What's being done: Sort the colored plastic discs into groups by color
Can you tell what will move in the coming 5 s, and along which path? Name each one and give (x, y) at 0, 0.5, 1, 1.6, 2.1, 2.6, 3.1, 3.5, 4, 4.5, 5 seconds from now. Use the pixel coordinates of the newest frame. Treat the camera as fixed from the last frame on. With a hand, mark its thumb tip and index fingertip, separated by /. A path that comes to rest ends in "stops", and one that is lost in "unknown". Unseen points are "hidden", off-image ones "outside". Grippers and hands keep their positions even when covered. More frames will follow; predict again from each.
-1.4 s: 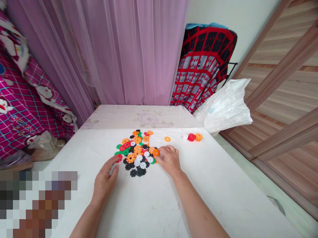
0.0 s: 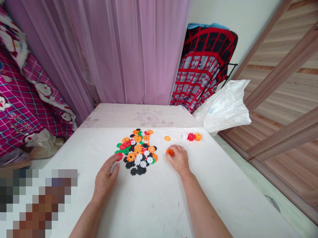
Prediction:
orange plastic disc: (152, 149) (151, 151) (173, 150) (170, 152) (170, 152) (170, 152) hidden hidden hidden hidden hidden
orange plastic disc: (155, 157) (155, 157) (155, 157) (155, 157) (154, 159) (173, 148) (170, 152) stops
right hand: (168, 153)/(167, 150) (149, 153)/(148, 151) (173, 152)/(173, 150) (170, 153)/(169, 152) (155, 163)/(151, 159) (172, 151)/(172, 147) (171, 154)/(170, 151) (170, 155)/(169, 151) (155, 159)/(153, 158) (148, 165)/(145, 161) (147, 163)/(145, 162)

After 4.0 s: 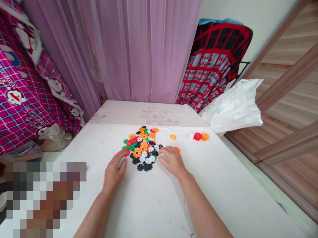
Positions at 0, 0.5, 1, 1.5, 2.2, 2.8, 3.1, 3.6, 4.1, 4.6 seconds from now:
green plastic disc: (155, 157) (158, 157) (160, 158) (162, 158) (156, 161) (156, 160) (151, 160) stops
white plastic disc: (153, 159) (152, 158) (153, 158) (156, 160) (161, 162) hidden hidden hidden hidden hidden
white plastic disc: (149, 161) (149, 161) (149, 161) (149, 161) (149, 161) (149, 161) (149, 161) (147, 160) (171, 160) (170, 162)
right hand: (161, 156)/(158, 155) (154, 162)/(151, 158) (152, 160)/(150, 159) (164, 158)/(164, 161) (162, 164)/(160, 160) (160, 163)/(158, 163) (154, 162)/(152, 162) (148, 161)/(147, 157) (172, 164)/(171, 159) (170, 164)/(168, 161)

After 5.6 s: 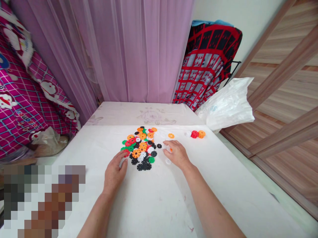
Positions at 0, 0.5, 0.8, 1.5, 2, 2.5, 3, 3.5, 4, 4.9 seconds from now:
white plastic disc: (167, 148) (170, 160) (169, 161) (169, 160) hidden hidden hidden hidden hidden hidden
white plastic disc: hidden hidden hidden hidden hidden hidden (157, 146) (170, 159) stops
right hand: (165, 150)/(162, 145) (170, 162)/(168, 158) (170, 162)/(167, 159) (169, 162)/(167, 159) (161, 159)/(158, 154) (157, 153)/(155, 151) (159, 149)/(157, 146) (172, 161)/(170, 160) (171, 163)/(168, 162) (152, 151)/(151, 148)

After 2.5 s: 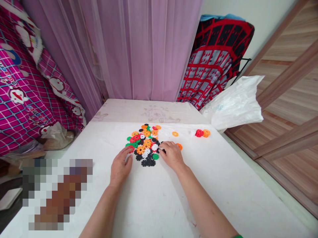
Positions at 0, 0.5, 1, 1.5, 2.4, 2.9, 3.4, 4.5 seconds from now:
white plastic disc: hidden (161, 144) (174, 157) (173, 158) (172, 158) (172, 159) hidden hidden
white plastic disc: (155, 147) (155, 147) (155, 147) (155, 147) (155, 146) (177, 156) (173, 157) hidden
right hand: (161, 150)/(159, 149) (163, 147)/(161, 144) (176, 159)/(174, 157) (174, 160)/(172, 159) (156, 148)/(155, 146) (180, 159)/(178, 155) (175, 159)/(172, 157) (164, 155)/(161, 153)

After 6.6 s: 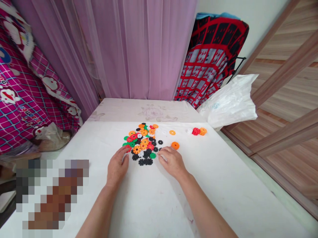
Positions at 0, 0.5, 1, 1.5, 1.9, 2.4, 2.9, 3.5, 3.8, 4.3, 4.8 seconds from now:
orange plastic disc: (137, 149) (137, 149) (137, 149) (137, 149) (140, 152) (140, 159) (142, 156) (177, 143) (175, 144) stops
white plastic disc: (141, 154) (142, 153) (176, 154) (171, 156) stops
left hand: (126, 154)/(130, 149) (127, 155)/(130, 149) (127, 155)/(130, 149) (128, 155)/(130, 149) (143, 164)/(144, 155) (125, 150)/(129, 154) (125, 150)/(130, 152) stops
right hand: (160, 156)/(156, 156) (142, 155)/(140, 151) (177, 156)/(175, 153) (172, 157)/(170, 157) (171, 156)/(168, 156) (144, 161)/(143, 158) (141, 159)/(142, 152) (178, 145)/(177, 143) (176, 146)/(176, 145) (179, 136)/(177, 136) (173, 135)/(173, 131)

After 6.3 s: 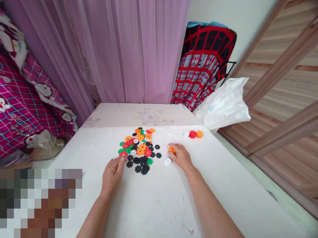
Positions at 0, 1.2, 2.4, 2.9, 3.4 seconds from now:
black plastic disc: (158, 155) (158, 155) (158, 155) (158, 155) (162, 150)
left hand: (124, 158)/(127, 160) (129, 163)/(132, 160) stops
right hand: (171, 151)/(168, 145) (143, 173)/(143, 169) (160, 148)/(156, 146) (163, 149)/(160, 148) (163, 151)/(161, 150)

